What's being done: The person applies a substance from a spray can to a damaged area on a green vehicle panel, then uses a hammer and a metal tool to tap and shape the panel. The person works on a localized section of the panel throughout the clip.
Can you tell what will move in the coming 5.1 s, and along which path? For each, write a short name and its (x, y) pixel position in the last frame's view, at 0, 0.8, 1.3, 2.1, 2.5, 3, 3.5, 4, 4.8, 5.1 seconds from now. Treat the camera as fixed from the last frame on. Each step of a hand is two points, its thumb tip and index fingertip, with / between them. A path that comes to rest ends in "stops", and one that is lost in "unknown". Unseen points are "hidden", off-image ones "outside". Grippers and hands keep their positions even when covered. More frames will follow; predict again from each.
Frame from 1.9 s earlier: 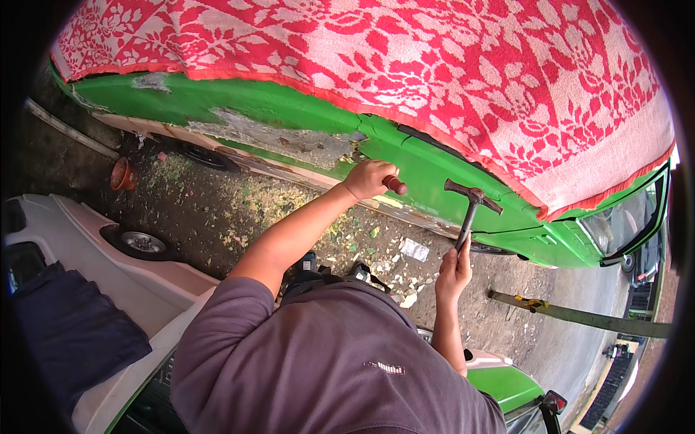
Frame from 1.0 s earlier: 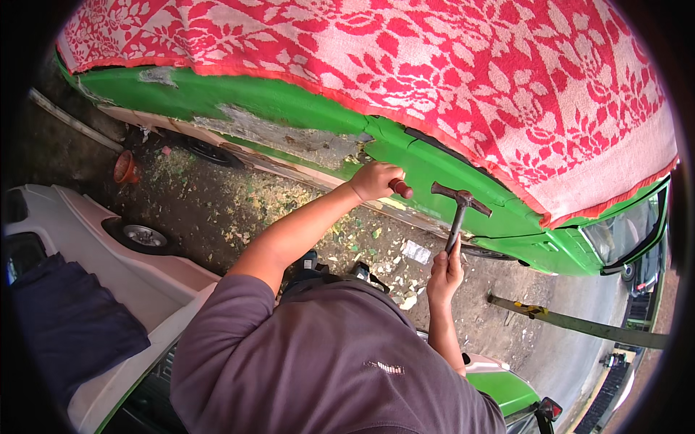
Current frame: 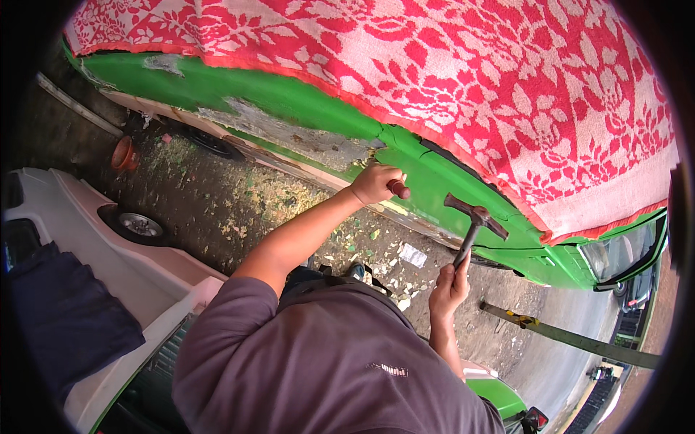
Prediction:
metal hammer: (472, 232) (455, 225) (433, 216) (454, 214) (435, 204) (439, 198) (432, 207) (424, 204) (454, 218) (464, 214)
chisel with red-brown handle: (393, 186) (387, 188) (386, 181) (386, 184) (390, 168) (387, 169) (383, 180) (384, 179) (382, 178) (376, 172)
left hand: (405, 180)/(393, 182) (400, 181)/(384, 185) (400, 177)/(386, 182) (400, 174)/(386, 178) (403, 167)/(390, 171) (402, 164)/(389, 168) (396, 171)/(383, 177) (394, 167)/(383, 175) (392, 169)/(382, 173) (385, 164)/(374, 172)
right hand: (444, 262)/(461, 244) (443, 265)/(457, 244) (431, 256)/(443, 235) (435, 250)/(450, 232) (436, 250)/(453, 231) (433, 243)/(448, 223) (428, 249)/(441, 229) (425, 245)/(437, 225) (432, 249)/(446, 229) (431, 247)/(447, 227)

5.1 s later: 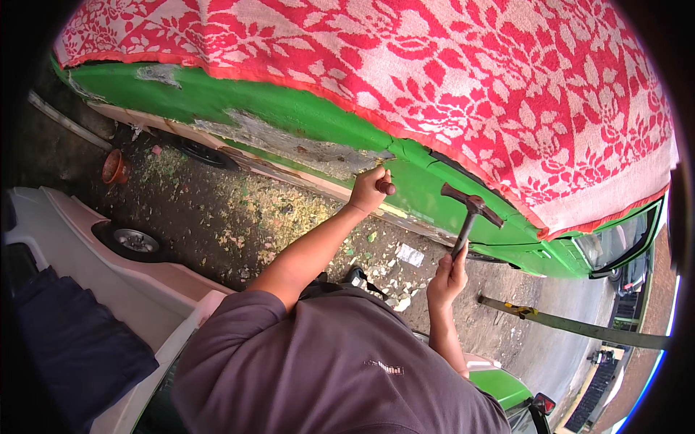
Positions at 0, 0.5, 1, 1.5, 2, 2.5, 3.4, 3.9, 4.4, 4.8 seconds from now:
metal hammer: (469, 221) (465, 222) (462, 220) (464, 220) (454, 212) (456, 220) (431, 209) (425, 217) (422, 224) (447, 240)
chisel with red-brown handle: (382, 183) (373, 203) (387, 213) (394, 196) (397, 187) (396, 197) (389, 185) (383, 190) (379, 203) (380, 216)
left hand: (390, 175)/(380, 183) (383, 191)/(370, 199) (400, 200)/(384, 206) (407, 186)/(393, 191) (411, 177)/(396, 184) (410, 186)/(397, 192) (400, 175)/(388, 182) (396, 186)/(388, 190) (391, 196)/(381, 200) (391, 206)/(379, 211)
right hand: (439, 254)/(454, 235) (443, 255)/(459, 237) (446, 260)/(461, 241) (448, 263)/(463, 243) (451, 258)/(463, 236) (449, 261)/(460, 238) (440, 250)/(452, 228) (433, 257)/(444, 236) (429, 261)/(439, 240) (430, 271)/(440, 252)

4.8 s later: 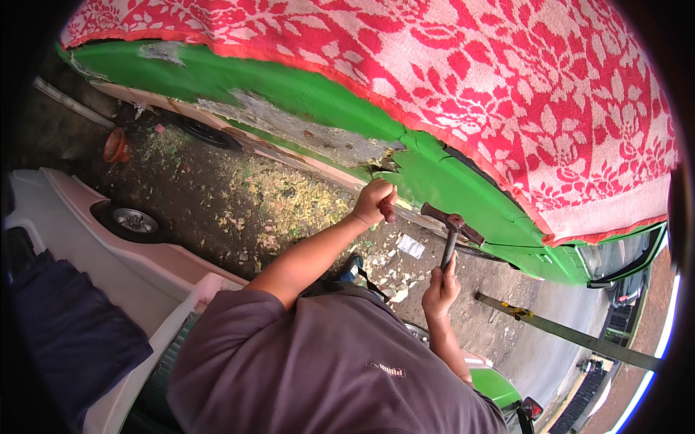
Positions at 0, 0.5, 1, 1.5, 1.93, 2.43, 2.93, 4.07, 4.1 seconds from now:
metal hammer: (452, 238) (461, 221) (457, 222) (449, 215) (448, 234) (457, 237) (444, 223) (462, 235) (472, 234)
chisel with red-brown handle: (384, 207) (372, 214) (386, 209) (367, 165) (377, 153) (387, 162) (410, 184) (403, 212) (401, 208)
left hand: (396, 198)/(384, 203) (388, 211)/(376, 214) (402, 197)/(386, 200) (385, 164)/(371, 173) (394, 156)/(377, 165) (405, 166)/(390, 171) (426, 181)/(411, 185) (419, 203)/(403, 208) (418, 200)/(402, 205)
right hand: (431, 268)/(444, 249) (447, 262)/(460, 242) (449, 262)/(461, 241) (437, 259)/(451, 238) (426, 274)/(445, 256) (439, 278)/(454, 259) (448, 269)/(460, 248) (452, 273)/(464, 254) (452, 272)/(465, 253)

